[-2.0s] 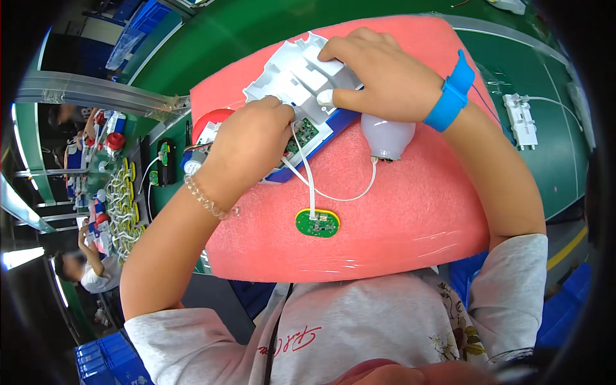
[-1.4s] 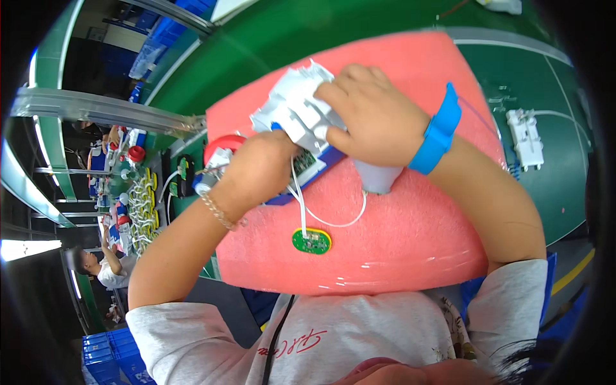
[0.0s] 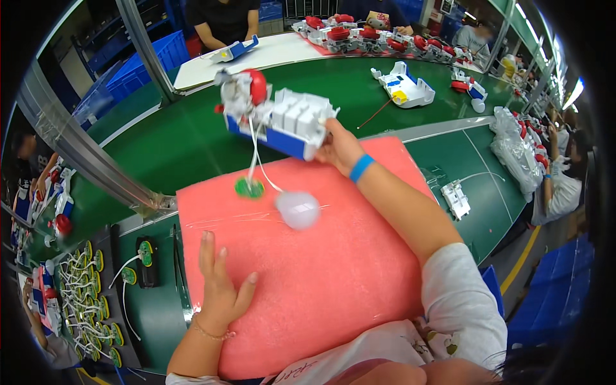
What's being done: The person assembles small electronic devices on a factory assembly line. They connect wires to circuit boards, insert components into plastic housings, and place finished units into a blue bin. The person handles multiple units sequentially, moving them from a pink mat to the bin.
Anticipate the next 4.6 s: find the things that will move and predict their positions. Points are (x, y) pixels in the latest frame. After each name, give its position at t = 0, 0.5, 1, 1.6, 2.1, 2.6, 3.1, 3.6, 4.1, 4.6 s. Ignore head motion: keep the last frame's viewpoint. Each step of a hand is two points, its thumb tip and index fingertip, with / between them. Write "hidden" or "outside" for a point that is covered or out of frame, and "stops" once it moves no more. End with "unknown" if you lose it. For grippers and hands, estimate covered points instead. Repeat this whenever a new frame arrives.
white and blue toy assembly with wired bulb and oval circuit board: (279, 117) (267, 88) stops
black foam sheet: outside outside outside outside outside (105, 325) (280, 138) (260, 216) (263, 232) (228, 301)
clear plastic wrap: hidden hidden hidden (145, 369) (145, 369) (145, 369) (163, 382) (176, 381) outside outside
left hand: (251, 274)/(223, 244) (260, 277)/(248, 243) (256, 357)/(243, 345) outside unknown
right hand: (323, 119)/(312, 127) (282, 117)/(289, 111) (288, 268)/(260, 239) (295, 237)/(279, 220) outside (38, 294)/(38, 274) (260, 211)/(272, 219) (247, 224)/(258, 237) (253, 216)/(270, 232) (256, 224)/(272, 246)

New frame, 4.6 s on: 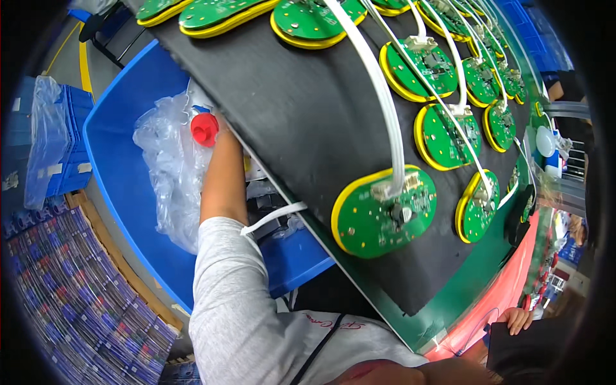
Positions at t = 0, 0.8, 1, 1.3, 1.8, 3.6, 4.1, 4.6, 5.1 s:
black foam sheet: (529, 346) (526, 345) (525, 350) (520, 352) (512, 364) (336, 205) (187, 269) (194, 302) outside
white and blue housing half with yellow part: (254, 168) (254, 168) (254, 173) (239, 171) (150, 267) hidden hidden hidden hidden
white and blue housing half with circuit board: (200, 99) (209, 108) (211, 110) (211, 113) (86, 133) hidden hidden hidden hidden
red and white motor module: (204, 129) (199, 129) (198, 131) (184, 139) hidden hidden hidden hidden hidden
white wired bulb: hidden hidden hidden hidden hidden (59, 282) (97, 344) (119, 363) outside
left hand: (241, 106)/(235, 100) (237, 117)/(229, 115) (239, 113)/(231, 112) (220, 122)/(214, 121) (110, 139)/(114, 137) unknown
right hand: (533, 317)/(525, 327) (532, 313)/(525, 325) (534, 316)/(526, 328) (533, 321)/(525, 333) (538, 331)/(528, 344) (559, 284)/(568, 247) (270, 216)/(293, 187) (269, 290)/(260, 258) outside

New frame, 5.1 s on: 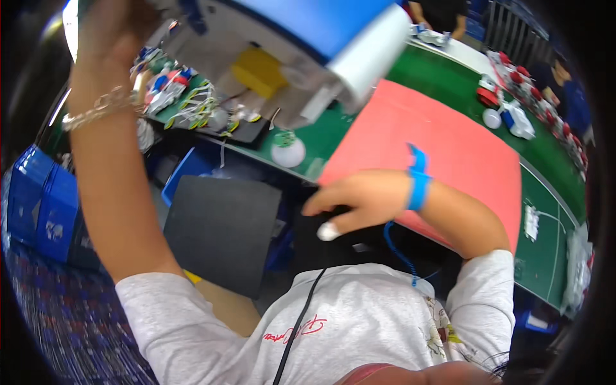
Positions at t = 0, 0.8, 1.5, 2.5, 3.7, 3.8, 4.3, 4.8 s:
white and blue housing half with yellow part: (279, 48) (483, 104) (507, 100) (504, 178) (490, 187) (486, 183) (468, 186) (473, 109)
white and blue housing half with circuit board: hidden (457, 44) (476, 72) (513, 155) (522, 189) (524, 183) stops
red and white motor module: (231, 114) (431, 111) (472, 111) (466, 121) (498, 142) stops
white wired bulb: (288, 151) (444, 151) hidden hidden (473, 149) stops
white and blue toy assembly with red motor and bulb: (513, 116) (513, 116) (547, 156) (552, 212) stops
left hand: outside (460, 70)/(463, 65) (482, 96)/(476, 90) (504, 169)/(502, 161) (442, 237)/(457, 220) (434, 236)/(451, 221) (401, 232)/(419, 224) (426, 154)/(431, 140)
right hand: (332, 231)/(316, 207) (501, 136)/(510, 131) (544, 178)/(550, 177) (542, 157)/(524, 149) (544, 208)/(555, 203) (527, 211)/(535, 196) (471, 239)/(474, 224) (491, 226)/(492, 217)

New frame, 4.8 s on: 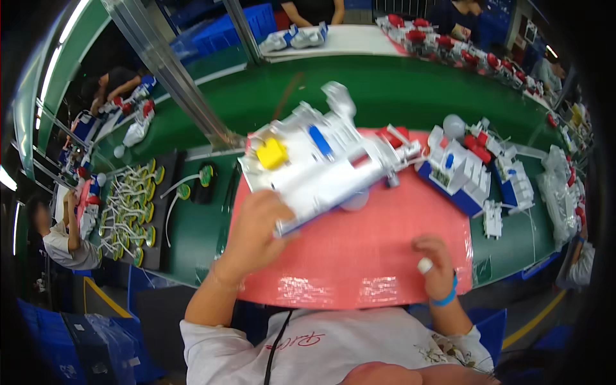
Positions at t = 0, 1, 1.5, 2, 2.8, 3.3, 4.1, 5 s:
white and blue housing half with yellow part: (313, 166) (310, 72) (310, 72) (310, 72) hidden hidden hidden hidden
white and blue housing half with circuit board: (456, 173) (456, 173) (434, 172) (401, 172) (398, 175) (409, 174) stops
red and white motor module: (399, 149) (399, 149) (362, 183) (330, 198) (328, 182) (365, 152) (372, 153) (382, 181)
white wired bulb: (355, 200) (355, 200) (320, 217) (305, 237) stops
left hand: (291, 230)/(289, 214) (329, 200)/(327, 168) (321, 243)/(325, 198) (288, 239)/(277, 210) (325, 188)/(316, 155) (344, 142)/(341, 128) (365, 196)/(342, 133) (350, 189)/(359, 170)
right hand: (418, 263)/(417, 246) (419, 254)/(421, 237) (412, 201)/(410, 194) (383, 205)/(383, 202) (383, 215)/(384, 209) (385, 154)/(373, 145) (406, 151)/(376, 143) (390, 198)/(395, 145)

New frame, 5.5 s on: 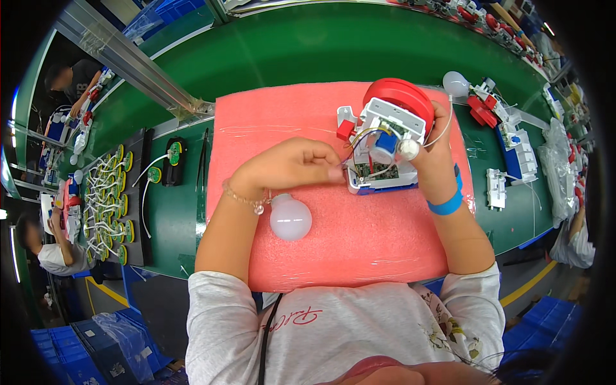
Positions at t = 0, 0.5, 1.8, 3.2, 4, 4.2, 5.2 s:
red and white motor module: (393, 120) (367, 128) (340, 117) (319, 124) (320, 127) (314, 126) (315, 127)
left hand: (338, 175)/(339, 177) (357, 170)/(353, 118) (330, 143)/(327, 104) (314, 143)/(295, 118) (317, 150)/(306, 127) stops
right hand: (396, 144)/(418, 100) (400, 131)/(390, 106) (391, 114)/(385, 93) (354, 158)/(351, 151) (360, 162)/(359, 157) (360, 162)/(358, 156) (351, 161)/(358, 154)

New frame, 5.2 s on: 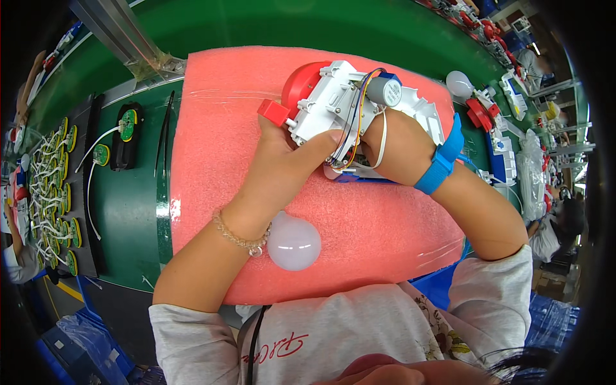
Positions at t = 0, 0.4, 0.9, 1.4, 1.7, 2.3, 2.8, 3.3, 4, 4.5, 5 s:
red and white motor module: (330, 104) (329, 108) (324, 105) (327, 103) (331, 107) (324, 106) (326, 106) (322, 104) (319, 103) (317, 108) (315, 107)
left hand: (341, 133)/(312, 101) (341, 138)/(316, 108) (334, 131)/(310, 104) (330, 132)/(306, 101) (338, 142)/(297, 103) (331, 135)/(291, 103) (332, 136)/(294, 101) (328, 132)/(296, 99) (322, 128)/(289, 97) (318, 128)/(288, 98) (317, 127)/(287, 101)
right hand: (361, 149)/(367, 142) (359, 144)/(361, 138) (421, 113)/(418, 95) (385, 115)/(374, 107) (381, 144)/(374, 134) (373, 142)/(369, 132) (373, 143)/(370, 141) (365, 146)/(363, 141) (363, 153)/(359, 143) (368, 163)/(356, 134) (360, 166)/(356, 147)

